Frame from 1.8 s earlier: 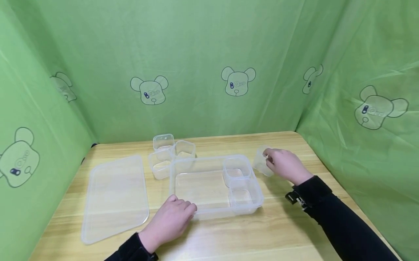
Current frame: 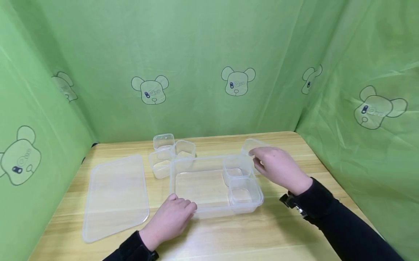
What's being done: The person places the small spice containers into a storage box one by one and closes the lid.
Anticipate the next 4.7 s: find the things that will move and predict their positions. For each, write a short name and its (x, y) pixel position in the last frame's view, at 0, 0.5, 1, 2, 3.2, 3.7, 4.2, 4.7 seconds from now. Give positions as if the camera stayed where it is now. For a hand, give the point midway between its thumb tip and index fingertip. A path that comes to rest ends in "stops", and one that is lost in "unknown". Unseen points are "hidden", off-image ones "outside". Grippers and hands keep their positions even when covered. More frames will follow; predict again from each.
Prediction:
small clear plastic container: (253, 154) (247, 154) (236, 157) (223, 162) (214, 167) (213, 170) stops
right hand: (263, 156) (255, 157) (246, 161) (233, 165) (225, 169) (224, 171) (224, 172) (223, 176)

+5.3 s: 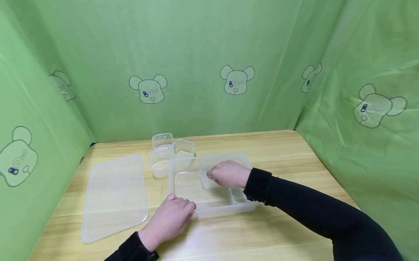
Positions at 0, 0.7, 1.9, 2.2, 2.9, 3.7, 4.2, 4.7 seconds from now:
right hand: (227, 178) (225, 178) (239, 172) (245, 171) (256, 168) (260, 172) stops

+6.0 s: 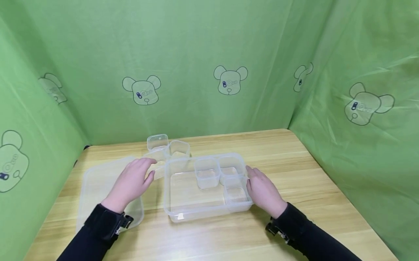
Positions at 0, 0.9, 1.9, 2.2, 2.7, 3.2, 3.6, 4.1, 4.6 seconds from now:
small clear plastic container: (156, 165) (155, 164) (153, 164) (151, 161) (153, 155) (167, 159) (177, 167) (179, 172) (180, 174)
left hand: (167, 166) (172, 167) (165, 167) (163, 164) (167, 160) (181, 167) (190, 174) (193, 177) (193, 178)

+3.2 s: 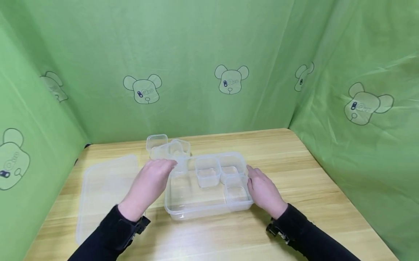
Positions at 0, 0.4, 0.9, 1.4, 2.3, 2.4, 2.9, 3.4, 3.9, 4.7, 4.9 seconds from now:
small clear plastic container: (168, 158) (178, 166) (180, 171) (181, 172) stops
left hand: (183, 166) (191, 173) (194, 176) (194, 177) (197, 180) (197, 180) (196, 180) (197, 179) (187, 166) (172, 153) (172, 151)

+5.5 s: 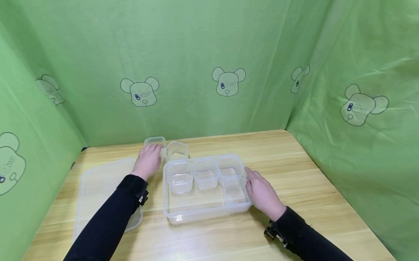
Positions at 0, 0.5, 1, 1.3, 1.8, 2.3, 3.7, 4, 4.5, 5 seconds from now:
small clear plastic container: (155, 148) (155, 148) (154, 150) (153, 150) (151, 153) (148, 151) (167, 158) (176, 165) (190, 173) (204, 185)
left hand: (172, 151) (171, 152) (169, 154) (169, 155) (166, 155) (163, 154) (183, 167) (192, 173) (207, 182) (219, 192)

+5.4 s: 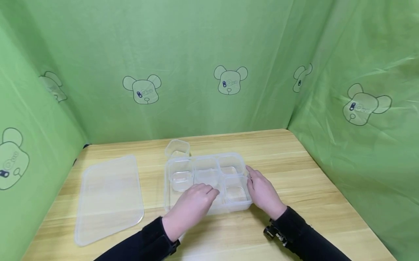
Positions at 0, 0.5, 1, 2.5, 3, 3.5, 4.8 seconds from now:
small clear plastic container: (208, 186) (209, 191) (210, 194) stops
left hand: (224, 193) (226, 195) (229, 199) (228, 199) (217, 180) (200, 163) (185, 153)

